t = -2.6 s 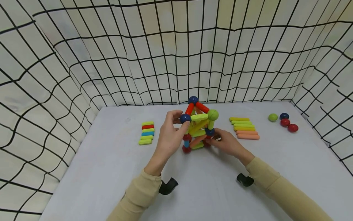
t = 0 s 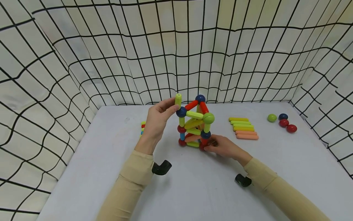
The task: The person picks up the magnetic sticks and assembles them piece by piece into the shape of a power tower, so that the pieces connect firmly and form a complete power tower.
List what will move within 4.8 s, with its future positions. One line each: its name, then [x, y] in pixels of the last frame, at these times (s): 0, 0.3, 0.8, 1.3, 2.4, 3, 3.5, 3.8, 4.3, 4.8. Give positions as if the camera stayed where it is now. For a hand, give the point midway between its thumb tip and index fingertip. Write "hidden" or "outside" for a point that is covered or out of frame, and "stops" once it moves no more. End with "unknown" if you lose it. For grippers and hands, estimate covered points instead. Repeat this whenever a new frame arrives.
magnetic stick-and-ball tower: [194, 125] [194, 125] [194, 125] [191, 127] [192, 132] [193, 132] [196, 127] stops
short lime green stick: [178, 100] [179, 101] [179, 101] [176, 100] [176, 100] [177, 100] [192, 91] [197, 90] stops
short lime green stick: [148, 137] [148, 137] [148, 137] [148, 138] [180, 121] [190, 121] [185, 108] [179, 105] stops
short blue stick: [142, 133] [142, 133] [142, 133] [142, 133] [142, 133] [142, 133] [142, 133] [142, 133] [142, 133] [152, 134]
left hand: [172, 103] [173, 103] [147, 125] [138, 137] [174, 123] [186, 128] [176, 118] [166, 117] [139, 136] [142, 135]
right hand: [197, 145] [197, 144] [196, 144] [195, 149] [194, 137] [194, 137] [195, 138] [196, 141] stops

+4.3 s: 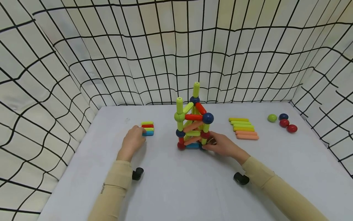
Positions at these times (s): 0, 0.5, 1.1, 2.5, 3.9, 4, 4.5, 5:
magnetic stick-and-ball tower: [193, 126] [193, 126] [194, 123] [201, 125] [194, 126] [194, 126] [194, 126] [197, 126]
short blue stick: [148, 133] [152, 135] [203, 140] [211, 109] [210, 106] [210, 106] [212, 107] [216, 109]
lime green ball: [272, 118] [272, 118] [272, 118] [272, 118] [272, 117] [271, 118] [248, 99] [212, 78]
left hand: [139, 136] [143, 136] [196, 141] [200, 114] [177, 113] [178, 113] [179, 113] [182, 114]
right hand: [196, 142] [196, 142] [196, 142] [197, 143] [264, 116] [263, 117] [240, 98] [205, 79]

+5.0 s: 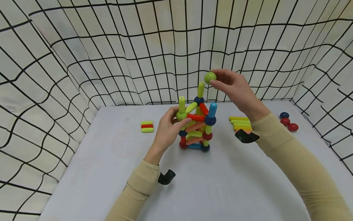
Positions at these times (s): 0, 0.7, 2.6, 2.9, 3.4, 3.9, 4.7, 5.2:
magnetic stick-and-ball tower: [196, 126] [198, 126] [201, 126] [201, 126] [205, 127] stops
short lime green stick: [201, 90] [199, 91] [196, 93] [195, 93] [196, 95] stops
short lime green stick: [182, 104] [185, 106] [188, 111] [189, 112] [197, 115] [204, 116] [207, 116] [207, 115]
short blue stick: [212, 110] [216, 109] [219, 107] [219, 107] [223, 105] [224, 102] [224, 100] [225, 99]
lime green ball: [210, 78] [200, 78] [196, 80] [196, 80] [196, 82] stops
red ball: [293, 127] [293, 127] hidden [276, 102] [238, 93] [227, 91] [227, 87] [228, 87]
left hand: [181, 114] [184, 116] [186, 121] [187, 122] [192, 127] [197, 128] [200, 126] [186, 103]
right hand: [204, 79] [194, 78] unknown

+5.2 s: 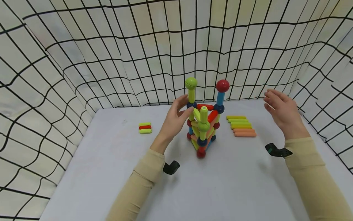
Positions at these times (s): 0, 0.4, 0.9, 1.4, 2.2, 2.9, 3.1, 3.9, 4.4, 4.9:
magnetic stick-and-ball tower: [202, 126] [199, 126] [198, 126] [205, 125] [208, 124] [208, 124] [208, 124] [208, 124] [209, 125] [211, 125]
short lime green stick: [191, 96] [186, 101] [182, 109] [191, 111] [195, 112] [195, 111] [196, 112] [195, 111] [197, 115] [205, 117]
short lime green stick: [204, 115] [205, 117] [212, 119] [223, 111] [227, 107] [227, 107] [227, 107] [227, 107] [227, 107] [230, 103]
short blue stick: [221, 98] [215, 97] [207, 97] [206, 93] [206, 92] [206, 92] [206, 92] [206, 92] stops
lime green ball: [191, 83] [185, 88] [181, 96] [190, 98] [194, 99] [194, 99] [194, 99] [194, 98] [196, 103] [206, 104]
red ball: [222, 86] [216, 85] [208, 85] [207, 81] [206, 80] [207, 80] [206, 80] [207, 80] [204, 82] [203, 82]
red ball: [280, 119] [280, 119] [282, 117] [256, 92] [229, 93] [230, 94] [230, 94] [230, 93] [230, 94] [233, 90]
left hand: [183, 103] [185, 109] [184, 117] [192, 118] [195, 117] [192, 116] [192, 117] [191, 116] [192, 125] [199, 126]
right hand: [260, 92] [276, 108] [274, 115] [249, 91] [223, 92] [234, 96] [238, 102] [240, 130] [239, 139] [234, 129]

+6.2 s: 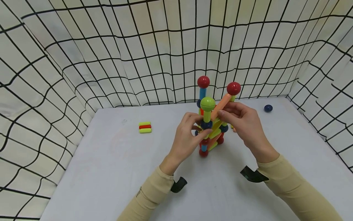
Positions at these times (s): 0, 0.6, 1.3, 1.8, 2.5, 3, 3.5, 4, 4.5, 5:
short lime green stick: [207, 116] [207, 117] [228, 114] [229, 112] [228, 107] [231, 98] hidden hidden hidden [232, 99]
short lime green stick: [232, 99] [231, 102] [212, 93] [207, 95] [203, 90] stops
short blue stick: [202, 93] [202, 93] [196, 107] [197, 113] [197, 113] [208, 110] stops
lime green ball: [207, 104] [208, 104] [233, 102] [234, 100] [233, 95] [236, 85] stops
red ball: [204, 82] [203, 82] [197, 95] [198, 101] [199, 100] [210, 97] [211, 98] stops
red ball: [234, 88] [233, 89] [215, 80] [208, 82] [204, 81] stops
long salmon orange stick: [221, 106] [221, 105] [220, 100] [217, 101] [214, 98] [216, 94] [217, 93] [216, 93] [216, 92] [214, 91]
long salmon orange stick: [234, 130] [234, 130] [234, 130] [234, 130] [244, 133] [241, 112] [236, 105] [232, 104] [226, 103] [226, 103]
left hand: [201, 125] [188, 105] [191, 115] [193, 119] [194, 119] [203, 116] [202, 119] [202, 120] [201, 119] [188, 107]
right hand: [213, 109] [226, 114] [214, 105] [222, 113] [235, 133] [230, 110] [222, 104] [219, 103] [217, 105] [221, 114]

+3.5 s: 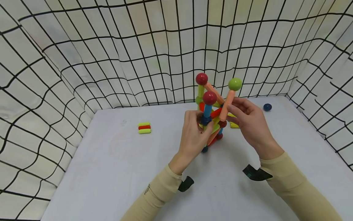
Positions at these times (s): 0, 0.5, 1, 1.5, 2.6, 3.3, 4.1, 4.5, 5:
magnetic stick-and-ball tower: [213, 120] [212, 119] [212, 120] [211, 121] [206, 120] stops
short lime green stick: hidden hidden hidden [231, 99] [206, 88] [198, 84] [196, 89] stops
short lime green stick: [201, 91] [200, 91] [201, 91] [201, 91] [192, 105] [196, 107] [202, 109] stops
short blue stick: [207, 111] [207, 111] [208, 111] [208, 112] [222, 105] [221, 97] [221, 95] [226, 94] [226, 93]
lime green ball: [235, 84] [234, 84] [234, 86] [234, 86] [209, 76] [199, 74] [198, 76] stops
red ball: [210, 98] [210, 98] [210, 98] [211, 99] [225, 92] [224, 85] [225, 83] stops
red ball: [201, 79] [201, 79] [202, 79] [201, 80] [192, 93] [197, 94] [204, 96] stops
long salmon orange stick: [215, 93] [215, 92] [214, 91] [212, 91] [202, 97] hidden hidden hidden hidden
long salmon orange stick: [227, 106] [223, 104] [219, 103] [221, 102] [213, 95] [208, 91] [209, 91] [207, 89] [206, 89]
long yellow stick: [235, 126] [235, 126] [235, 126] [235, 126] [235, 126] [238, 128] [222, 108] [214, 105] [213, 101]
left hand: [201, 119] [201, 119] [200, 119] [186, 107] [190, 112] [191, 113] [195, 116] stops
right hand: [221, 103] [217, 103] [215, 104] [220, 113] [219, 111] [230, 128] [216, 103] [211, 102] [209, 100]

